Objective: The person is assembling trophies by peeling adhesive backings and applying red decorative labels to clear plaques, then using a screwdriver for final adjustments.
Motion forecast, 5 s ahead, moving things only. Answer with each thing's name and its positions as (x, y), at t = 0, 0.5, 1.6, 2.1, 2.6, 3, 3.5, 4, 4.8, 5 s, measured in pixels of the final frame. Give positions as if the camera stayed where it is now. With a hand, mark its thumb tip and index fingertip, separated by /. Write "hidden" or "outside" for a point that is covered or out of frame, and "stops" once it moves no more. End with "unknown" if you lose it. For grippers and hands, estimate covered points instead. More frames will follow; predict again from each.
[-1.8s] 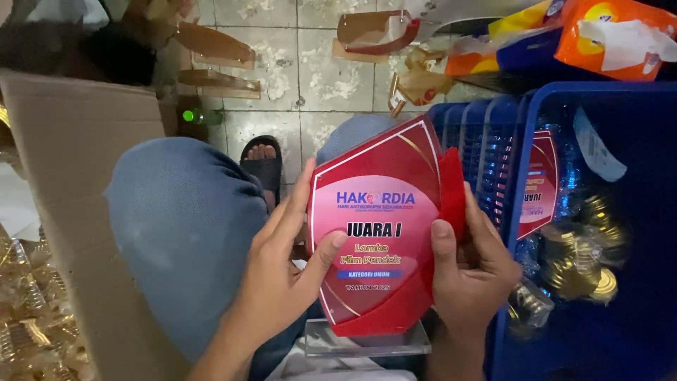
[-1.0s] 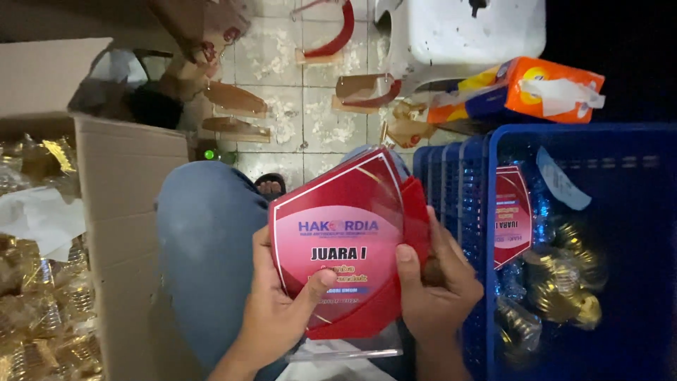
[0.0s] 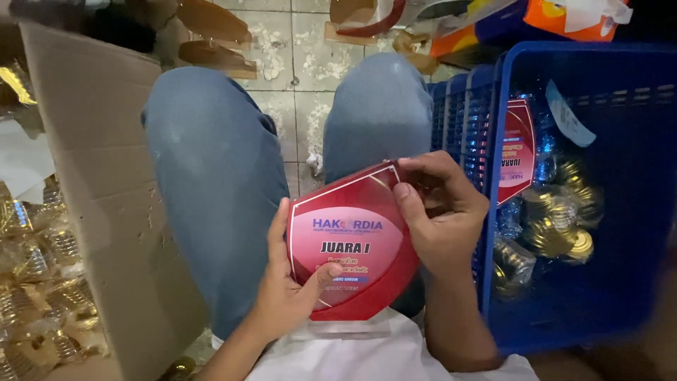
red and pink acrylic JUARA I trophy plaque: (351, 248) (354, 245) (348, 238) (361, 237) (358, 241) (349, 241) (349, 239) (349, 237) (340, 237) (343, 244)
left hand: (335, 266)/(286, 202) (335, 268)/(282, 201) (323, 255)/(283, 198) (367, 219)/(348, 174) (359, 225)/(341, 182) (335, 188)/(357, 179) (333, 188)/(355, 180) (332, 184)/(351, 174) (278, 263)/(291, 236) (288, 298)/(297, 281)
right hand: (409, 184)/(408, 162) (407, 193)/(410, 171) (396, 186)/(395, 163) (384, 197)/(390, 171) (376, 201)/(394, 172) (380, 208)/(385, 179) (377, 203)/(385, 178) (377, 202)/(385, 176) (387, 186)/(411, 173) (384, 193)/(405, 179)

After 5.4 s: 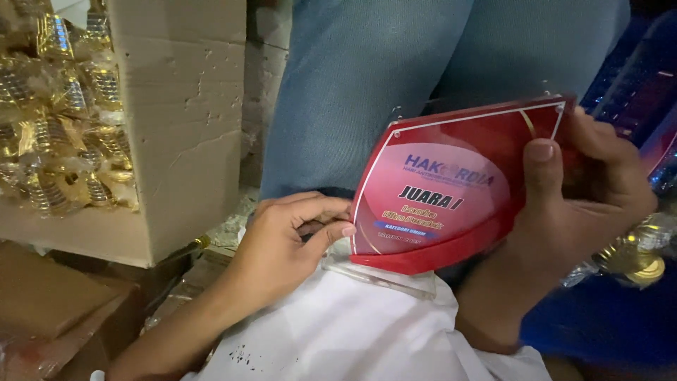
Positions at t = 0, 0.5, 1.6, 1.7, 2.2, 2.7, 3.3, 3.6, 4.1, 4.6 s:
red and pink acrylic JUARA I trophy plaque: (446, 190) (444, 191) (438, 197) (439, 196) (473, 196) (477, 193) (463, 193) (444, 190) (449, 199) (448, 193)
left hand: (352, 225)/(359, 213) (353, 227)/(354, 213) (353, 231)/(356, 221) (352, 233)/(353, 218) (470, 130)/(476, 101) (487, 117)/(460, 118) (459, 137)/(459, 132) (358, 219)/(368, 204) (359, 222)/(372, 213) (353, 220)/(359, 188)
right hand: (539, 140)/(567, 125) (535, 138)/(569, 129) (532, 144)/(557, 128) (531, 142)/(551, 132) (543, 149)/(554, 120) (522, 147)/(553, 125) (524, 147)/(547, 144) (544, 143)/(584, 135) (544, 146)/(581, 131) (545, 143)/(576, 124)

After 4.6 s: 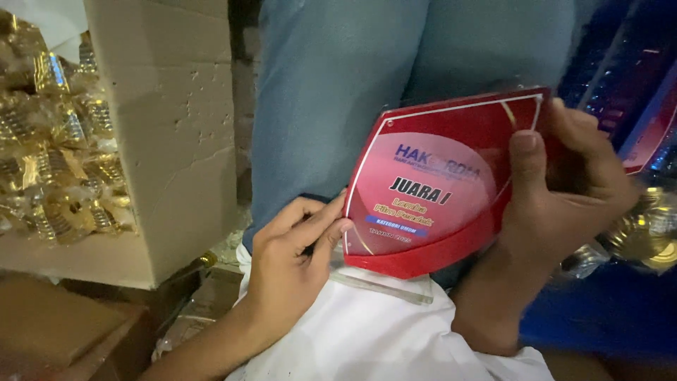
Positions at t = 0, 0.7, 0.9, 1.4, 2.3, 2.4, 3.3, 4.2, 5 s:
red and pink acrylic JUARA I trophy plaque: (434, 188) (432, 188) (430, 187) (431, 189) (428, 186) (425, 188) (418, 180) (427, 196) (441, 193)
left hand: (343, 224)/(345, 191) (346, 227)/(351, 192) (345, 231)/(343, 192) (344, 234)/(347, 193) (344, 224)/(335, 172) (340, 229)/(338, 174) (331, 222)/(357, 171) (356, 234)/(353, 169) (361, 246)/(348, 160)
right hand: (525, 129)/(556, 107) (520, 129)/(544, 105) (519, 130)/(543, 104) (519, 124)/(543, 97) (517, 127)/(538, 86) (516, 129)/(537, 86) (507, 109)/(524, 85) (517, 116)/(536, 76) (540, 213)/(536, 174)

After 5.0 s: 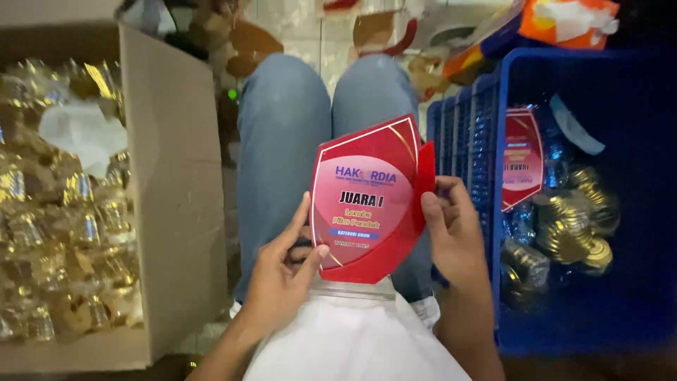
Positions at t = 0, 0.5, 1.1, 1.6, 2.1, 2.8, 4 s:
red and pink acrylic JUARA I trophy plaque: (368, 203) (364, 143) (335, 108) (341, 136) (390, 78) (370, 55) (319, 69)
left hand: (322, 250)/(305, 196) (304, 209)/(271, 144) (309, 144)/(322, 119) (312, 159)/(324, 133) (353, 126)/(352, 97) (339, 103)/(303, 40) (304, 100)/(306, 60)
right hand: (428, 199)/(425, 182) (452, 155)/(454, 91) (426, 125)/(448, 63) (403, 117)/(422, 15) outside outside (324, 120)/(362, 52)

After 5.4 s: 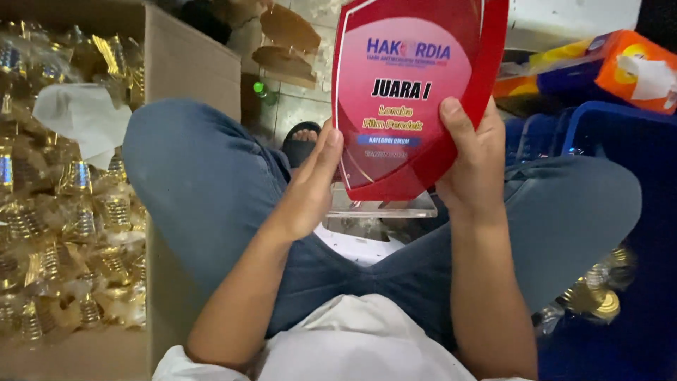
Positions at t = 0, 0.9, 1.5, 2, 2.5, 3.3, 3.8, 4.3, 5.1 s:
red and pink acrylic JUARA I trophy plaque: (407, 95) (343, 87) (271, 24) (269, 32) (261, 28) (274, 20) outside (362, 40) (445, 284)
left hand: (328, 151)/(338, 119) (387, 112)/(353, 48) (333, 74)/(306, 50) (328, 94)/(271, 38) (334, 90)/(293, 59) (327, 77)/(262, 19) (345, 51)/(325, 30) (384, 159)/(373, 105) (437, 350)/(428, 296)
right hand: (449, 96)/(447, 78) (492, 59)/(480, 71) (424, 110)/(419, 120) (386, 185)/(380, 185) (382, 157)/(381, 160) (391, 153)/(388, 146) (396, 141)/(394, 143) outside (521, 221)/(506, 212)

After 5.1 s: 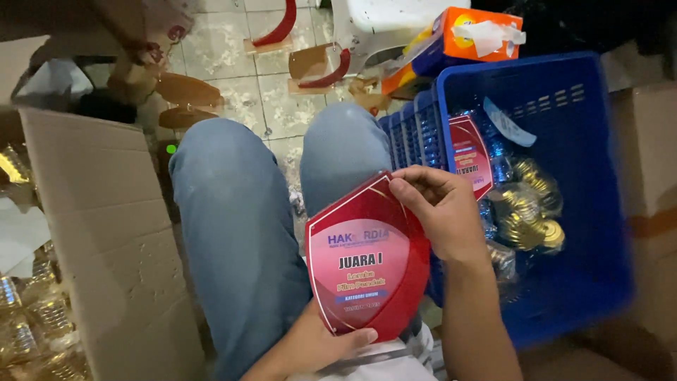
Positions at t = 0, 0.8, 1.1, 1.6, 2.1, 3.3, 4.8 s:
red and pink acrylic JUARA I trophy plaque: (365, 262) (361, 250) (358, 248) (349, 243) (339, 241) (334, 244) (332, 370)
small silver screw: hidden hidden hidden hidden (357, 167) (350, 166) (335, 363)
left hand: (378, 325)/(368, 281) (332, 237)/(309, 208) (363, 182)/(368, 187) (351, 184)/(361, 185) (342, 180)/(354, 186) (343, 179)/(353, 185) (276, 332)/(303, 339)
right hand: (394, 184)/(387, 181) (389, 175)/(383, 172) (378, 185)/(374, 182) (398, 155)/(394, 150) (363, 174)/(361, 167) (356, 170)/(357, 167) (342, 365)/(343, 348)

